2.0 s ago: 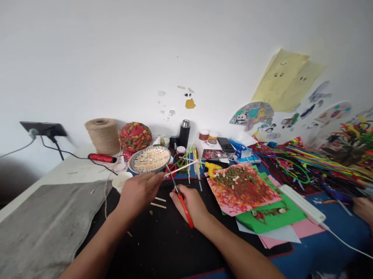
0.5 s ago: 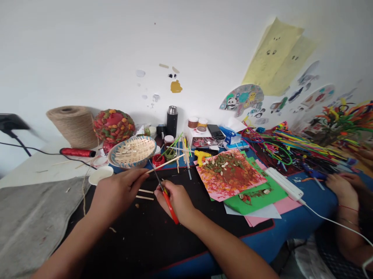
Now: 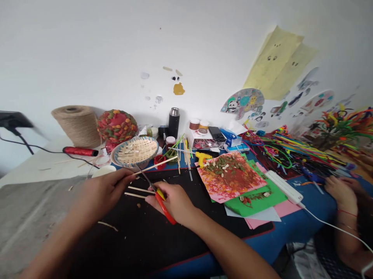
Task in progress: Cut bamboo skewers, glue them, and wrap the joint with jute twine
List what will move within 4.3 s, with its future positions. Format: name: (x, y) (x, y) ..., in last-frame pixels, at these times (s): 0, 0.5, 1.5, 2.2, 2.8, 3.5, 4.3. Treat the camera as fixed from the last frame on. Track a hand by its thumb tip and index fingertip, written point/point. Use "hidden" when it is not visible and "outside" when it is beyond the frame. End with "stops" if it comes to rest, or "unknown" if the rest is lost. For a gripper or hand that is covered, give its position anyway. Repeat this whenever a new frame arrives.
red and yellow scissors: (157, 195) (159, 210) (164, 186) (162, 189) (165, 189) stops
long bamboo skewer: (155, 166) (123, 158) (157, 149) (158, 154) (162, 156) stops
left hand: (133, 175)/(132, 178) (101, 177)/(102, 187) (136, 162)/(139, 166) (140, 165)/(142, 165) (144, 167)/(145, 167) stops
right hand: (145, 200)/(147, 191) (150, 224)/(155, 209) (150, 186)/(152, 183) (148, 193)/(151, 187) (149, 193)/(152, 186) stops

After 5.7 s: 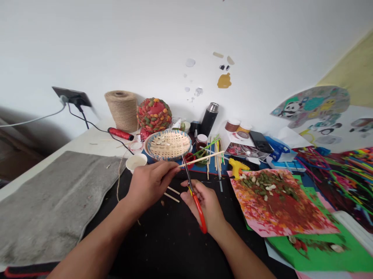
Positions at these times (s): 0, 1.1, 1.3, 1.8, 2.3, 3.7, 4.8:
right hand: (178, 195)/(181, 188) (184, 191)/(183, 192) (185, 192)/(182, 194) (183, 193)/(182, 195) (184, 193)/(183, 196) (178, 196)/(181, 192) (179, 197)/(184, 200)

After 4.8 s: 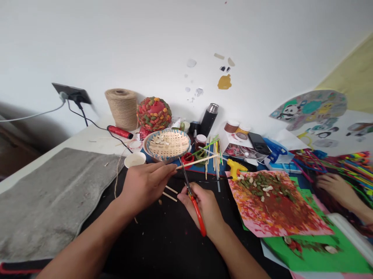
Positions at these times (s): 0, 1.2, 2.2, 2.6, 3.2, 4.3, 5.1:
right hand: (177, 196)/(182, 199) (178, 195)/(181, 192) (180, 213)/(175, 191) (181, 197)/(179, 188) (180, 195)/(179, 190) (181, 195)/(180, 191) (182, 192)/(182, 197)

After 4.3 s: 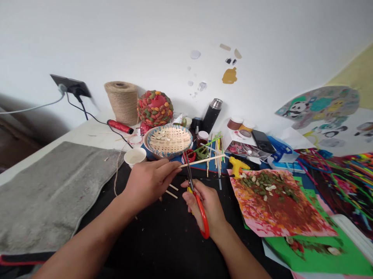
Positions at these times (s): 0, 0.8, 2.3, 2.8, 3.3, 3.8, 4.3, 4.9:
red and yellow scissors: (195, 195) (196, 197) (194, 196) (190, 199) (195, 191) (182, 201) (167, 211) (171, 214)
long bamboo skewer: (200, 161) (199, 163) (200, 161) (198, 162) (165, 119) (136, 102) (181, 141) (184, 176)
left hand: (178, 169)/(180, 166) (178, 171)/(179, 170) (178, 170)/(180, 169) (177, 172)/(178, 180) (151, 148)/(156, 156) (127, 136)/(136, 143) (162, 154)/(165, 159) (178, 177)/(177, 177)
right hand: (181, 193)/(181, 188) (183, 189)/(183, 194) (180, 192)/(184, 196) (181, 191)/(182, 197) (181, 188)/(182, 191) (165, 208)/(173, 198) (159, 219)/(163, 207) (186, 179)/(186, 175)

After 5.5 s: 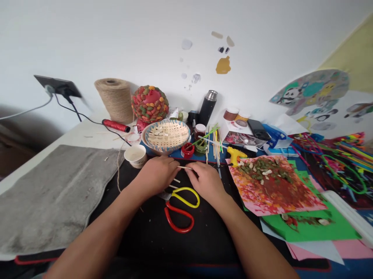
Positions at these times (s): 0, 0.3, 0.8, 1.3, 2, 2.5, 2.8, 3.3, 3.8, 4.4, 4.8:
long bamboo skewer: (183, 167) (186, 170) (185, 170) (186, 170) (188, 165) (190, 160) (188, 163) (182, 175) (184, 165) (189, 166) (189, 168)
left hand: (180, 169)/(177, 171) (183, 171)/(178, 174) (184, 171)/(175, 174) (185, 171)/(177, 175) (187, 166)/(180, 171) (191, 163)/(190, 170) (186, 165)/(186, 166) (178, 173)/(181, 179) (184, 163)/(180, 174) (190, 167)/(186, 175) (188, 169)/(187, 171)
right hand: (186, 169)/(184, 171) (188, 171)/(186, 171) (190, 171)/(187, 172) (191, 171)/(190, 173) (193, 168)/(189, 168) (191, 165)/(189, 165) (191, 167)/(189, 168) (185, 176)/(182, 180) (189, 169)/(187, 176) (193, 165)/(193, 171) (194, 170)/(193, 173)

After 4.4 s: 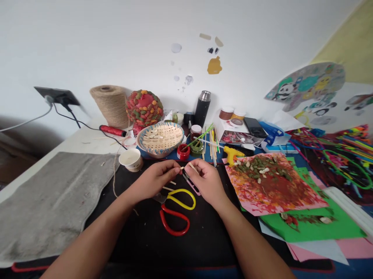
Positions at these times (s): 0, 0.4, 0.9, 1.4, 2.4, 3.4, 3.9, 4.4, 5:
long bamboo skewer: (182, 167) (183, 169) (176, 160) (152, 146) (138, 142) (161, 167) (149, 162) (161, 161) (171, 182)
short bamboo skewer piece: hidden hidden (202, 168) (181, 175) (171, 175) (174, 198) (177, 186) (181, 177) (185, 174)
short bamboo skewer piece: (173, 183) (173, 183) (173, 183) (173, 183) (155, 170) (161, 199) (167, 195) (170, 193) (178, 186)
left hand: (182, 169)/(180, 177) (181, 171)/(182, 173) (176, 161)/(176, 166) (154, 147)/(157, 152) (136, 140)/(145, 146) (171, 175)/(167, 175) (155, 153)/(163, 153) (170, 164)/(164, 167) (182, 191)/(180, 199)
right hand: (186, 166)/(186, 172) (188, 172)/(188, 174) (193, 164)/(196, 174) (176, 176)/(174, 174) (167, 177)/(169, 178) (165, 175)/(163, 190) (172, 170)/(174, 185) (182, 161)/(176, 172) (189, 158)/(181, 168)

